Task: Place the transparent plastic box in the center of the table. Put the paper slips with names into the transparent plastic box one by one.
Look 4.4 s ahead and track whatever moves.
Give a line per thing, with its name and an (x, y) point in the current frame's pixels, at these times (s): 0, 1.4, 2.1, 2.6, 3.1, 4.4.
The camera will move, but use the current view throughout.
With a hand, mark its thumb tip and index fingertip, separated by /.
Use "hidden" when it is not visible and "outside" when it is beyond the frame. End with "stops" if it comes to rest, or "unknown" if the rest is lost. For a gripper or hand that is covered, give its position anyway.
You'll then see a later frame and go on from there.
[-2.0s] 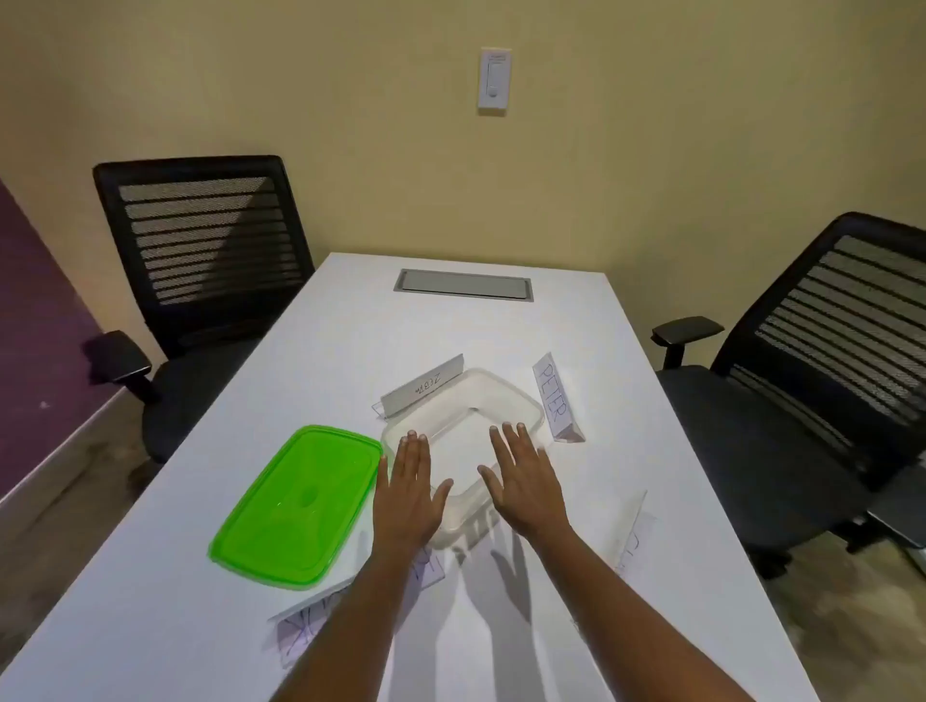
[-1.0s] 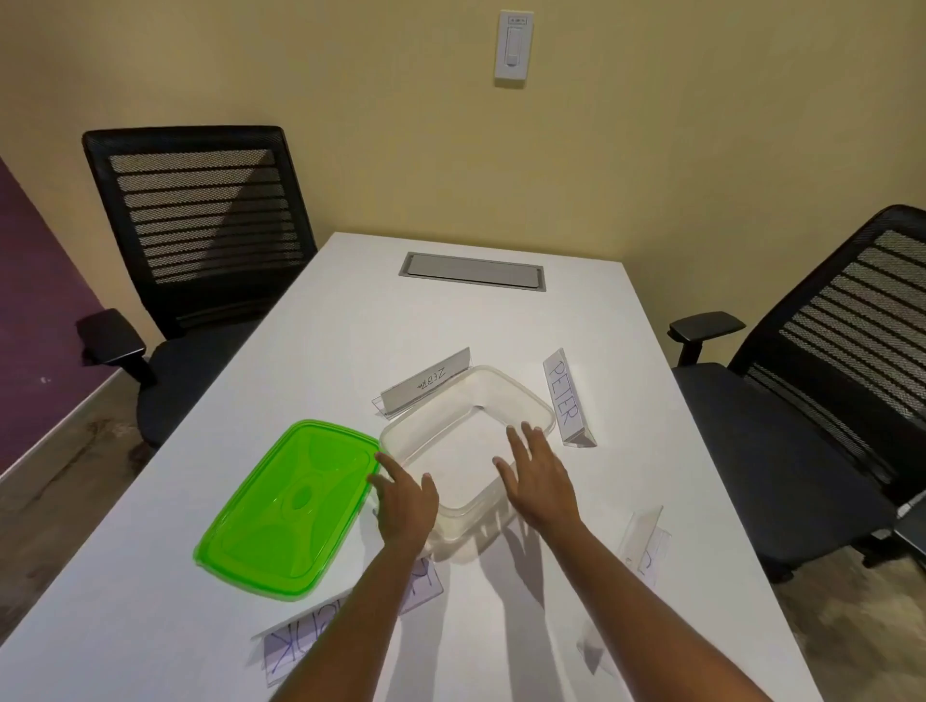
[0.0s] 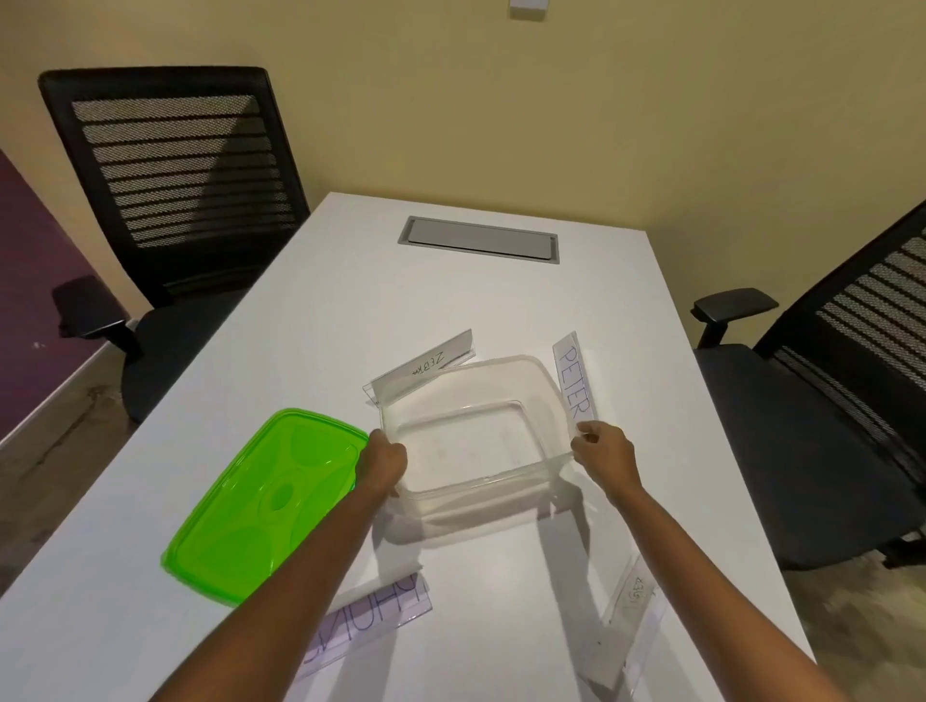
PHUNSUK name slip: (347, 622) (347, 612) (331, 553) (373, 490) (414, 418) (480, 421)
left hand: (390, 454)/(389, 443) (365, 599)/(375, 561) (336, 588)/(339, 510) (366, 526)/(369, 516) (428, 438)/(407, 447) (439, 435)/(439, 401)
right hand: (581, 444)/(580, 428) (434, 552)/(422, 590) (390, 546)/(384, 553) (443, 416)/(430, 419) (409, 487)/(430, 437) (525, 421)/(495, 389)

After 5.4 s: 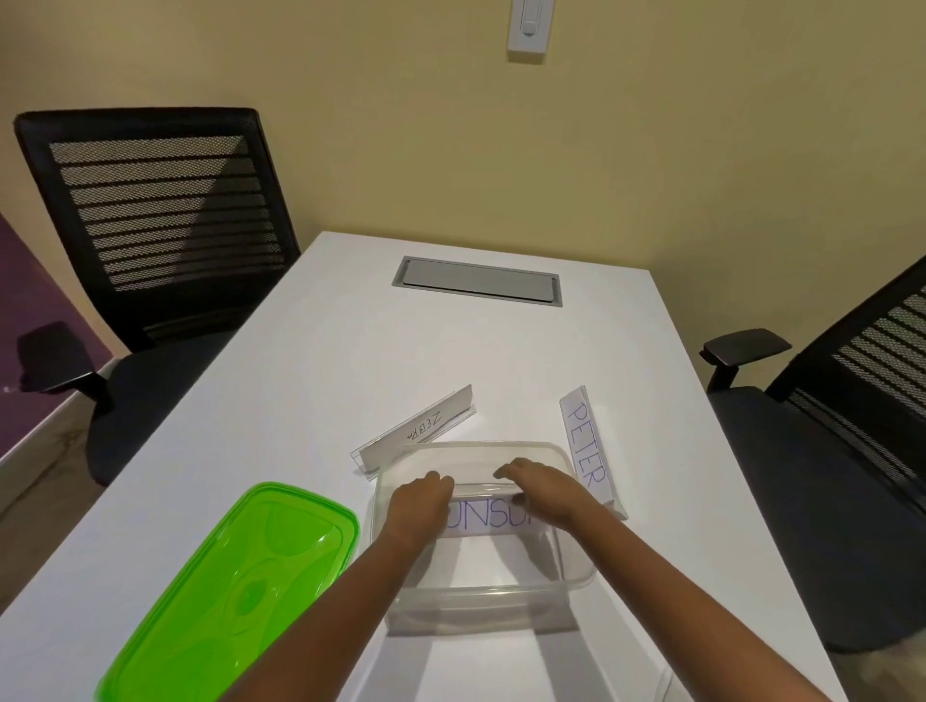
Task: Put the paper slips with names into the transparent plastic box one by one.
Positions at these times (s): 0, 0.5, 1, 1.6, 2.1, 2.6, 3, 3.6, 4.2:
CHAN name slip: outside outside outside outside (648, 665) (663, 650) (621, 622) (517, 541) (475, 561)
left hand: (441, 494)/(440, 480) (559, 615)/(562, 588) outside outside outside/(611, 632) outside/(597, 565) (552, 556)/(517, 439) (470, 551)/(456, 487) (430, 575)/(421, 532)
right hand: (513, 494)/(496, 469) (664, 550)/(641, 539) outside/(705, 684) (674, 700)/(661, 685) (650, 650)/(622, 642) (631, 663)/(605, 616) (610, 627)/(579, 591) (554, 537)/(509, 477) (510, 564)/(484, 517)

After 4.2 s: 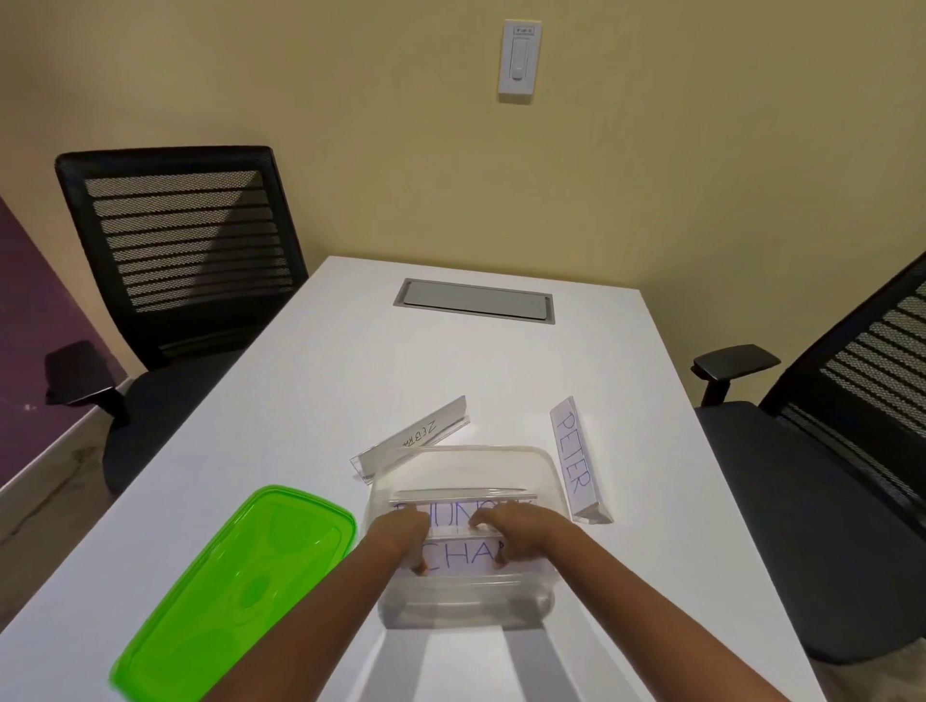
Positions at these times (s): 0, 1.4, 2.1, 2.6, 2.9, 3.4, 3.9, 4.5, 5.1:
PETER name slip: (579, 459) (579, 459) (577, 444) (594, 467) (597, 466) (625, 456) (579, 454) (486, 476) (474, 488)
left hand: (422, 570)/(415, 532) (522, 476)/(518, 447) (606, 496)/(596, 485) (606, 516)/(601, 515) (607, 516)/(616, 512) (567, 429)/(547, 412) (493, 436)/(503, 438) (391, 487)/(404, 491) (403, 488)/(396, 483)
right hand: (497, 560)/(474, 517) (559, 467)/(546, 462) (602, 501)/(596, 509) (622, 527)/(636, 523) (630, 524)/(638, 514) (707, 499)/(703, 483) (683, 469)/(679, 453) (578, 469)/(578, 449) (532, 497)/(547, 470)

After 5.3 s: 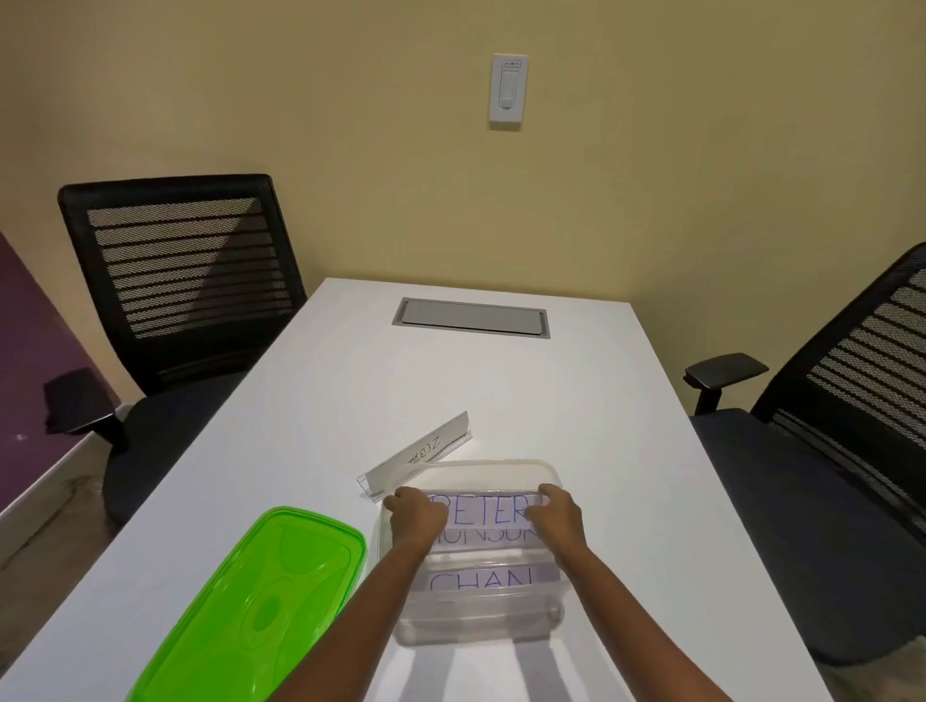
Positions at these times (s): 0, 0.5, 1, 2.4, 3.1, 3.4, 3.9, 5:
KOSAKSI name slip: (417, 453) (417, 453) (417, 453) (399, 430) (484, 445) (497, 468) (496, 518) (487, 569)
left hand: (428, 510)/(406, 501) (446, 531)/(400, 500) (435, 498)/(432, 491) (357, 439)/(365, 447) (400, 442)/(410, 450) (399, 434)/(416, 465) (408, 502)/(407, 507) (427, 559)/(423, 546)
right hand: (536, 518)/(545, 506) (523, 526)/(526, 519) (524, 502)/(512, 484) (463, 457)/(458, 440) (569, 437)/(566, 434) (584, 460)/(585, 466) (573, 514)/(575, 505) (544, 556)/(541, 548)

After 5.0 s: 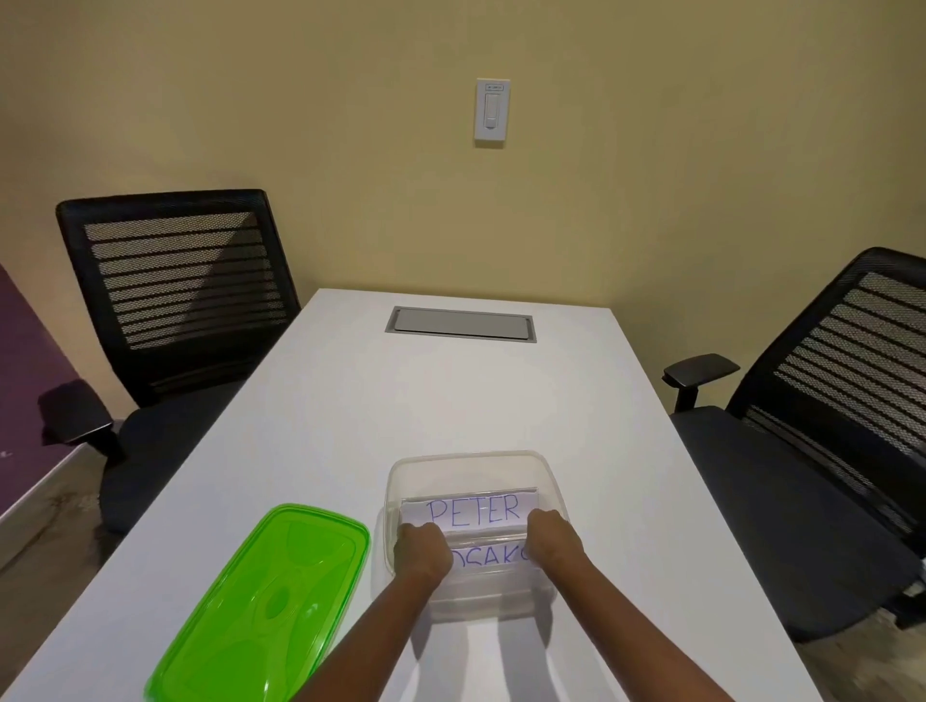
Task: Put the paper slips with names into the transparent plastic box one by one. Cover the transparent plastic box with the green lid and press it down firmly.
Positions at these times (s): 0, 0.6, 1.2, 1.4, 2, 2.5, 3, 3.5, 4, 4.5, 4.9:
green plastic lid: (268, 605) (268, 605) (279, 602) (275, 591) (328, 489) (444, 479) (483, 476) (477, 500) stops
left hand: (430, 542)/(426, 533) (346, 579)/(341, 554) outside/(286, 695) outside (226, 479)/(232, 468) (333, 420)/(338, 421) (389, 508)/(398, 500) (390, 522)/(397, 530) (400, 541)/(385, 539) (398, 559)/(393, 555) (399, 558)/(395, 556)
right hand: (538, 537)/(535, 530) (429, 557)/(421, 549) outside/(382, 687) (379, 699)/(372, 669) (424, 521)/(443, 486) (538, 490)/(536, 482) (569, 493)/(564, 489) (563, 499)/(561, 507) (562, 518)/(563, 524) (560, 526)/(557, 544) (561, 534)/(567, 562)

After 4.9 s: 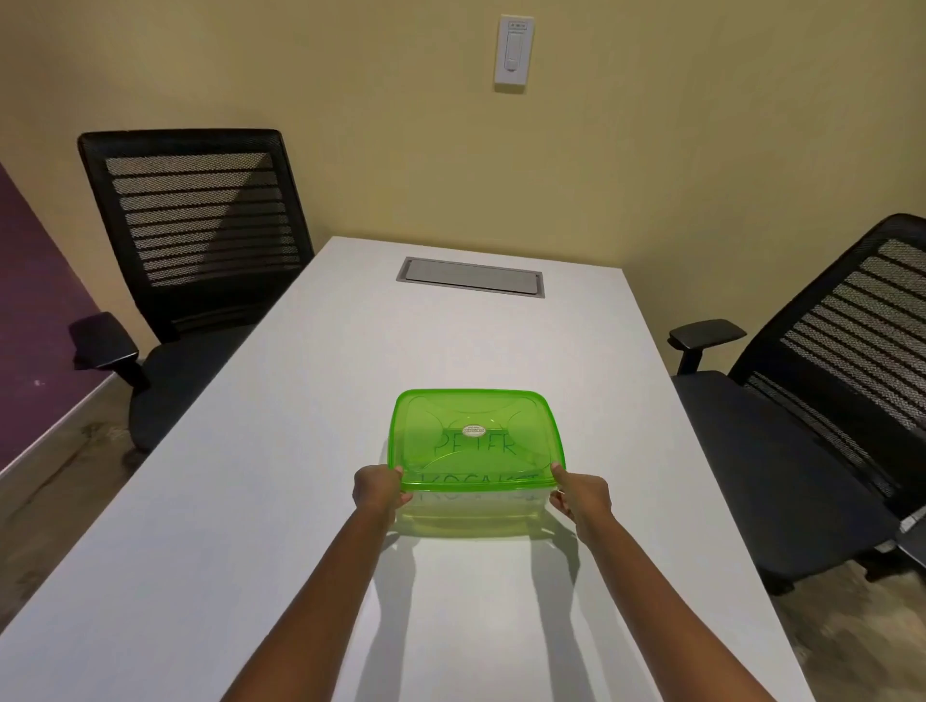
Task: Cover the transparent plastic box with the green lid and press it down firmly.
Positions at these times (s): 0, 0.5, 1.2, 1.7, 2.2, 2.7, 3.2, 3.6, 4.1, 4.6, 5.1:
right hand: (552, 464)/(555, 487) (554, 470)/(554, 478) (553, 473)/(552, 485) (543, 421)/(541, 445) (535, 397)/(545, 411) (536, 398)/(547, 408) (561, 437)/(563, 468) (562, 440)/(567, 469) (564, 441)/(570, 459) (510, 468)/(521, 479) (544, 471)/(529, 472)

